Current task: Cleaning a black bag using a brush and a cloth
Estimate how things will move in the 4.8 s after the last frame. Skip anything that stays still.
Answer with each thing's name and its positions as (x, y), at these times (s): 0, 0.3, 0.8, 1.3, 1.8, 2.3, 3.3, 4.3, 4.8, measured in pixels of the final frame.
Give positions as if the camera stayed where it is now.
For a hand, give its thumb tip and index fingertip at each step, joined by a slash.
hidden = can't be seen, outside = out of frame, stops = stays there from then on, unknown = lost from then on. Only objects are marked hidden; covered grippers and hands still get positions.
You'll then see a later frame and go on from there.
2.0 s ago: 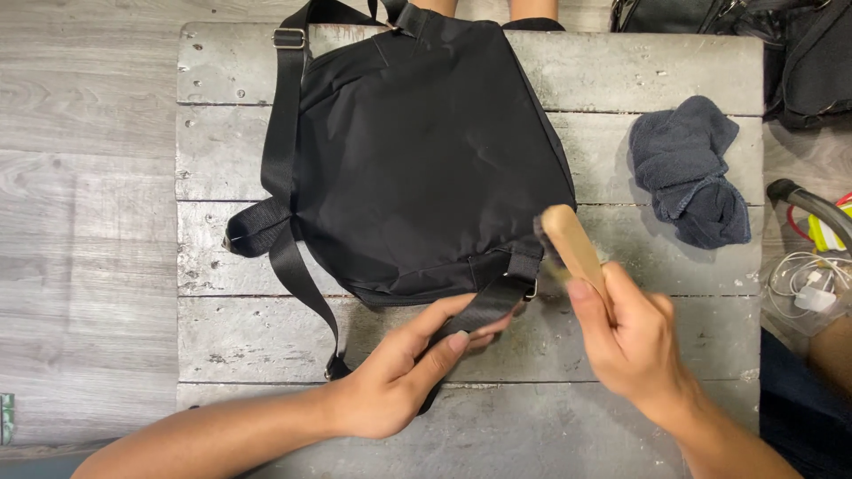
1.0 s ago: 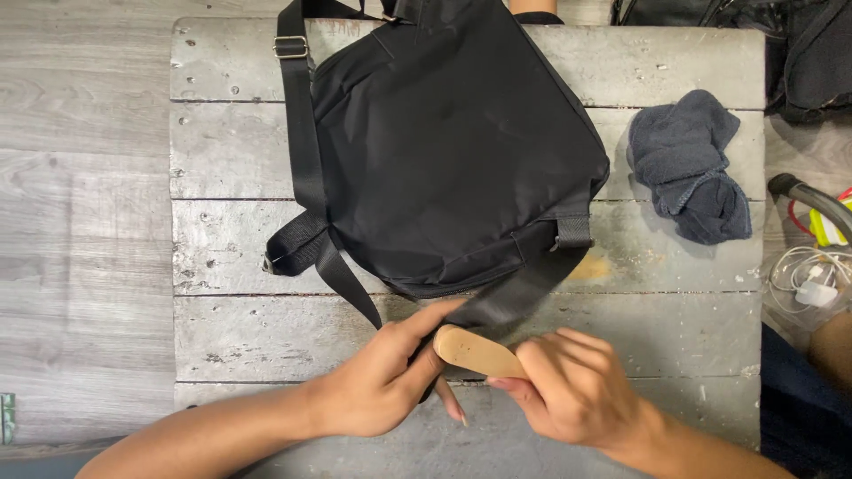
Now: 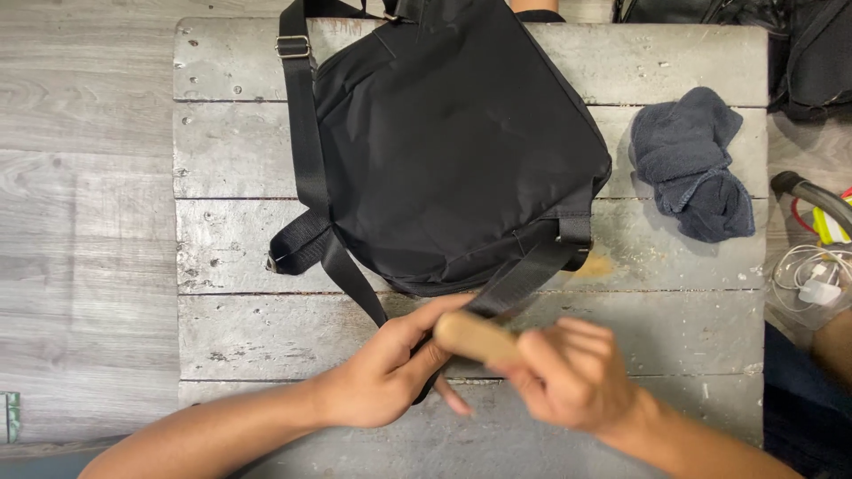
wooden brush: (495, 349) (573, 284) (672, 263) (522, 299) (478, 358) (634, 298) (486, 354) (508, 307) (479, 360)
left hand: (455, 350)/(487, 295) (481, 364)/(496, 371) (465, 362)/(454, 366) (466, 342)/(464, 339) (423, 351)/(477, 310) (469, 346)/(454, 333) (441, 346)/(469, 311) (451, 346)/(481, 313) (440, 356)/(477, 274)
right hand: (500, 350)/(521, 364) (524, 358)/(546, 334) (574, 301)/(605, 309) (529, 313)/(550, 331) (478, 362)/(498, 356) (546, 315)/(584, 354) (482, 364)/(505, 373) (510, 319)/(540, 336) (484, 367)/(506, 378)

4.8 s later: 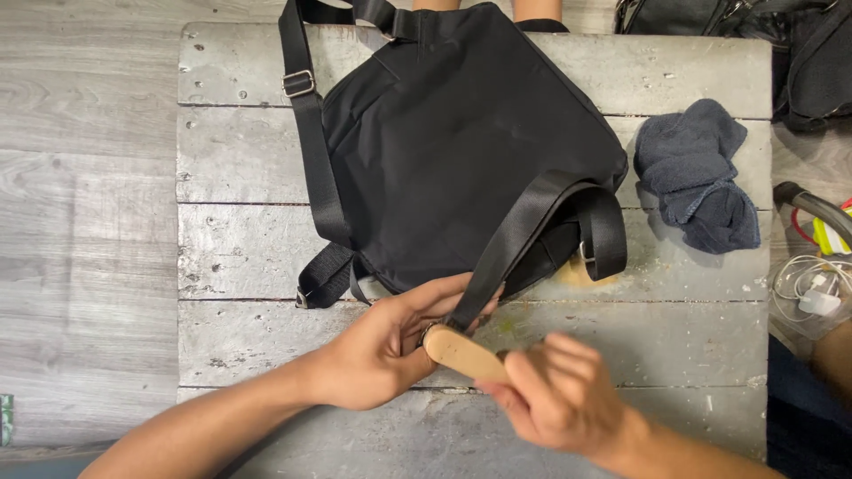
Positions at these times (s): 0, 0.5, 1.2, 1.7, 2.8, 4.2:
wooden brush: (482, 365) (519, 302) (481, 363) (533, 286) (626, 256) (626, 256)
dark blue-grey cloth: (695, 173) (695, 173) (695, 173) (695, 173) (695, 173) (485, 311)
left hand: (443, 360)/(480, 279) (437, 366)/(477, 281) (435, 370)/(479, 284) (436, 368)/(478, 284) (431, 351)/(485, 302) (427, 362)/(478, 314)
right hand: (487, 371)/(508, 383) (530, 316)/(548, 340) (486, 374)/(513, 386) (545, 301)/(555, 321) (633, 259)/(674, 241) (472, 364)/(456, 362)

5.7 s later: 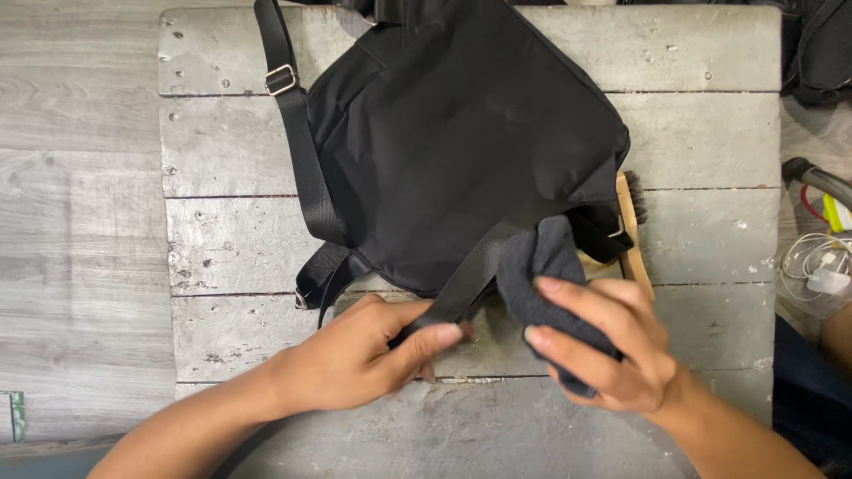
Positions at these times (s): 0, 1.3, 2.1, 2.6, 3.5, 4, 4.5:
dark blue-grey cloth: (552, 295) (470, 354) (500, 289) (677, 289) (527, 288) (644, 285) (537, 310)
left hand: (451, 338)/(445, 358) (428, 366)/(468, 342) (442, 352)/(468, 327) (457, 345)/(476, 367) (440, 352)/(479, 312) (419, 375)/(462, 347) (473, 346)/(484, 363)
right hand: (534, 323)/(534, 329) (453, 395)/(442, 405) (497, 334)/(486, 331) (638, 323)/(687, 323) (514, 324)/(505, 328) (609, 306)/(637, 298) (510, 362)/(497, 350)

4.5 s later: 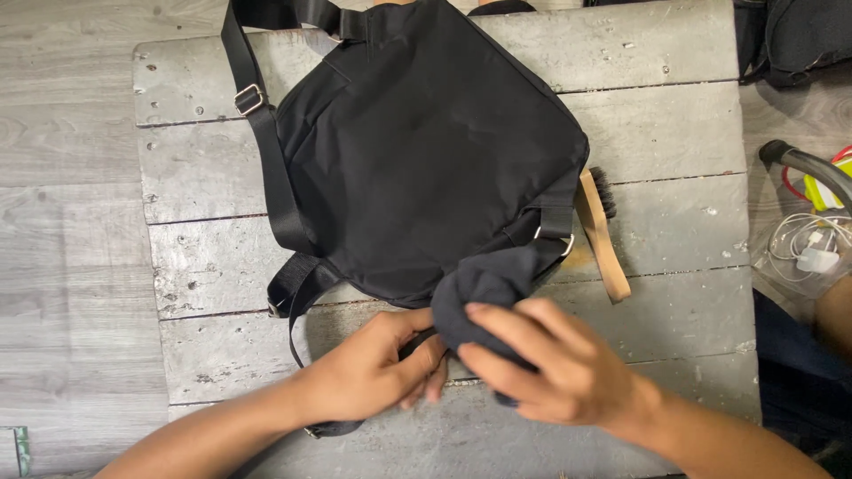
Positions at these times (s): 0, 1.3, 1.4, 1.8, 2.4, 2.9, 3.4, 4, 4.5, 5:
black backpack: (429, 152) (415, 150) (417, 149) (415, 154) (436, 176) (456, 195) (454, 198) (434, 216) (424, 215) (422, 218)
dark blue-grey cloth: (487, 306) (690, 171) (660, 171) (675, 192) stops
left hand: (444, 347)/(457, 363) (428, 362)/(439, 304) (429, 357)/(437, 302) (437, 383)/(413, 400) (404, 333)/(405, 355) (376, 300)/(371, 335) (465, 294)/(448, 249) (479, 290)/(445, 274) (496, 249)/(469, 228) (489, 255)/(484, 245)
right hand: (483, 361)/(466, 349) (674, 185)/(673, 153) (640, 198)/(645, 147) (538, 288)/(521, 252) (533, 277)/(544, 284) (539, 259)/(539, 238) (542, 251)/(528, 235) (530, 223)/(515, 227) (532, 241)/(532, 217) (512, 288)/(546, 211)

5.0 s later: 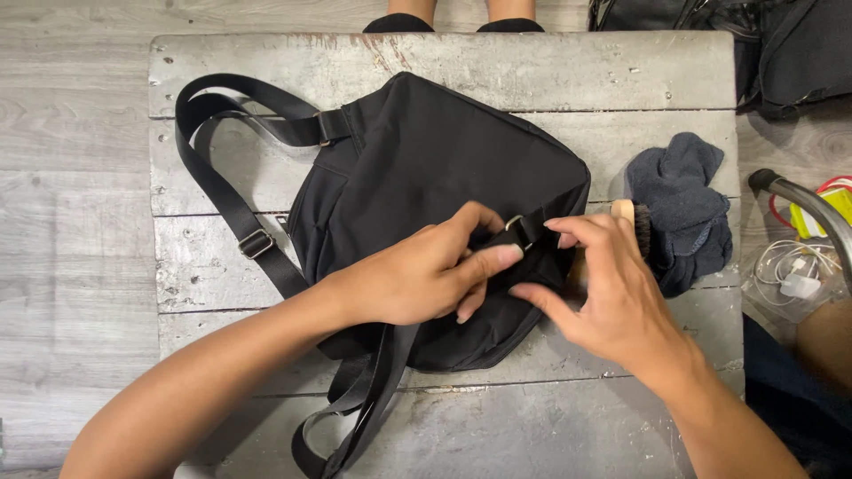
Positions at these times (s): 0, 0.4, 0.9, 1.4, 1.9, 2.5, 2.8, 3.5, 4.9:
wooden brush: (627, 224) (620, 236) (615, 248) (547, 255) (528, 213) (521, 231) (510, 231) (526, 205) (504, 299)
left hand: (505, 256)/(496, 248) (482, 218)/(519, 241) (477, 223)/(473, 276) (469, 250)/(489, 255) (467, 264)/(493, 277) (459, 267)/(500, 266) (454, 263)/(495, 259) (456, 258)/(506, 245) (467, 283)/(506, 274)
right hand: (519, 292)/(557, 218) (559, 222)/(562, 208) (611, 274)/(641, 290) (544, 280)/(548, 251) (541, 232)/(538, 196) (541, 235)/(522, 217) (532, 234)/(515, 219) (546, 212)/(551, 190) (522, 306)/(518, 273)

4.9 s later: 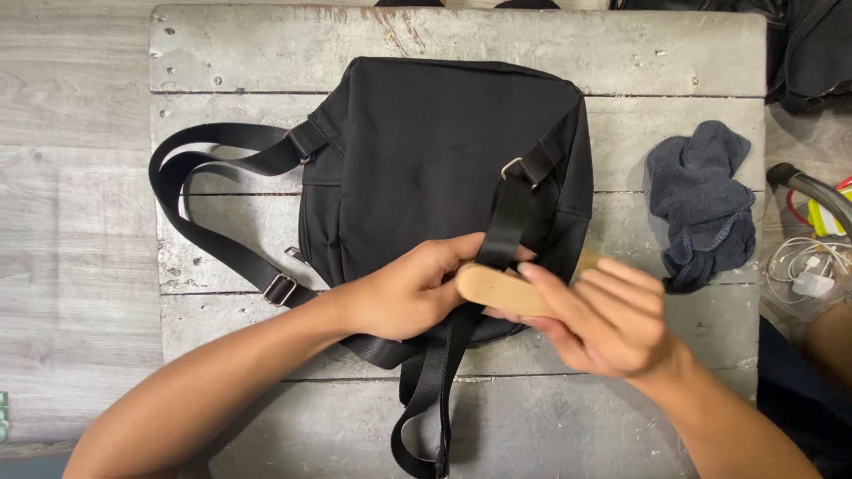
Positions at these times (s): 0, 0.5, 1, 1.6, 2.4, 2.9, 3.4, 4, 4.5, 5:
wooden brush: (519, 294) (528, 266) (503, 303) (484, 338) (509, 293) (483, 346) (564, 255) (680, 217) (538, 239) (550, 266)
left hand: (478, 276)/(519, 268) (473, 306)/(517, 263) (448, 324)/(529, 257) (472, 226)/(507, 248) (473, 231)/(504, 257) (473, 226)/(501, 254) (485, 238)/(513, 267) (518, 323)/(515, 345) (491, 252)/(521, 248) (483, 287)/(529, 265)
right hand: (534, 301)/(531, 267) (537, 277)/(534, 239) (524, 305)/(513, 284) (500, 338)/(485, 315) (523, 296)/(517, 269) (502, 345)/(488, 321) (568, 290)/(550, 291) (556, 232)/(612, 280) (538, 253)/(557, 244) (551, 272)/(564, 267)

